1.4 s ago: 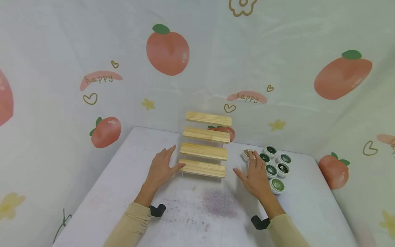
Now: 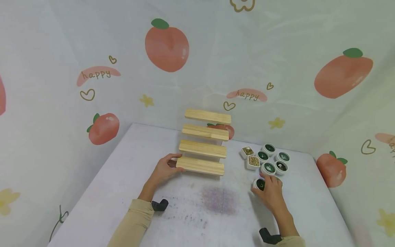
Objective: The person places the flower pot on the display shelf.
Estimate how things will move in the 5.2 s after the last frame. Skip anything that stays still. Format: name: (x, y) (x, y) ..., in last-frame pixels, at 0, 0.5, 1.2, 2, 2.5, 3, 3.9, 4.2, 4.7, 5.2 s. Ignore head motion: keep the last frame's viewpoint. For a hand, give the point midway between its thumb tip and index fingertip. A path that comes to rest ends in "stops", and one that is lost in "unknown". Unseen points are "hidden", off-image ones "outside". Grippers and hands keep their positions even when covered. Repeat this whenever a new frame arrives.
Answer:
round white pot with dark green inside: (259, 185) (259, 185) (256, 176) (235, 158) (221, 142) (211, 123) (198, 109) stops
right hand: (257, 183) (257, 185) (251, 174) (230, 156) (217, 140) (206, 121) (196, 107) (194, 108) (197, 107) (207, 113)

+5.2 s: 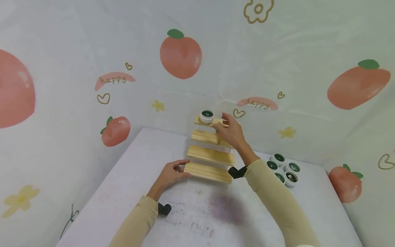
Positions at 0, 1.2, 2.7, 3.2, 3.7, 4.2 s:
round white pot with light green inside: (286, 194) (286, 194) (285, 194) (285, 193) (286, 180) (273, 161)
right hand: (217, 119) (270, 154) (281, 191) (282, 192) (283, 178) (270, 160)

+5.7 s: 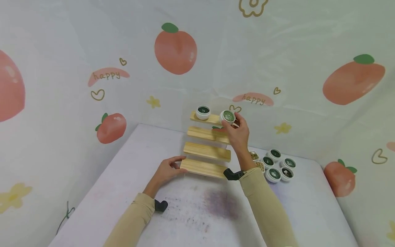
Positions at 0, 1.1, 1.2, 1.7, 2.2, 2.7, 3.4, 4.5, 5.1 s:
square white pot with pebbles: (260, 165) (260, 165) (260, 165) (260, 165) (260, 165) (260, 165) (260, 165) (258, 164) (261, 157)
right hand: (227, 117) (224, 112) (223, 113) (226, 113) (240, 122) (256, 135) (257, 161) (256, 165) (258, 156)

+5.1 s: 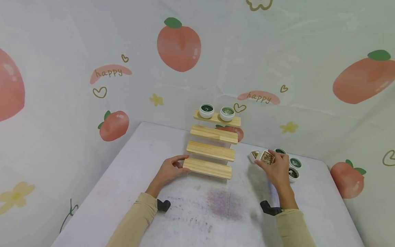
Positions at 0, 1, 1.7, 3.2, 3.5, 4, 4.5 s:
square white pot with pebbles: (267, 158) (241, 140) (218, 132) (206, 127) stops
right hand: (263, 156) (233, 137) (212, 130) (203, 126) (206, 128) (213, 135) (232, 142)

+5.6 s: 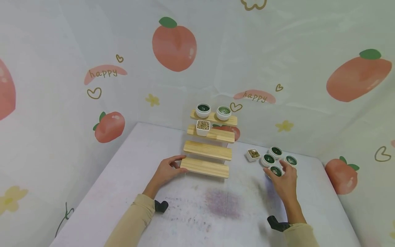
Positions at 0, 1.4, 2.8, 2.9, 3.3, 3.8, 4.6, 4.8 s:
round white pot with teal green inside: (275, 172) (275, 174) (253, 148) (249, 146) (236, 137) (223, 131) stops
right hand: (273, 167) (277, 176) (253, 150) (249, 147) (236, 138) (223, 132) (219, 130) (219, 130)

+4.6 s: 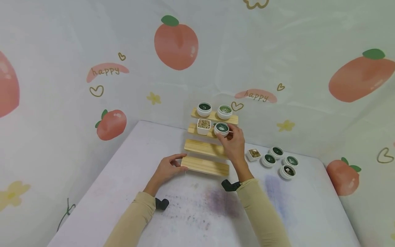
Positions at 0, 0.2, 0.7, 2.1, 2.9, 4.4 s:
square white pot with pebbles: (254, 154) (254, 154) (254, 154) (254, 154) (255, 154) (235, 142)
right hand: (220, 129) (220, 129) (226, 130) (252, 152) (254, 153) (236, 143)

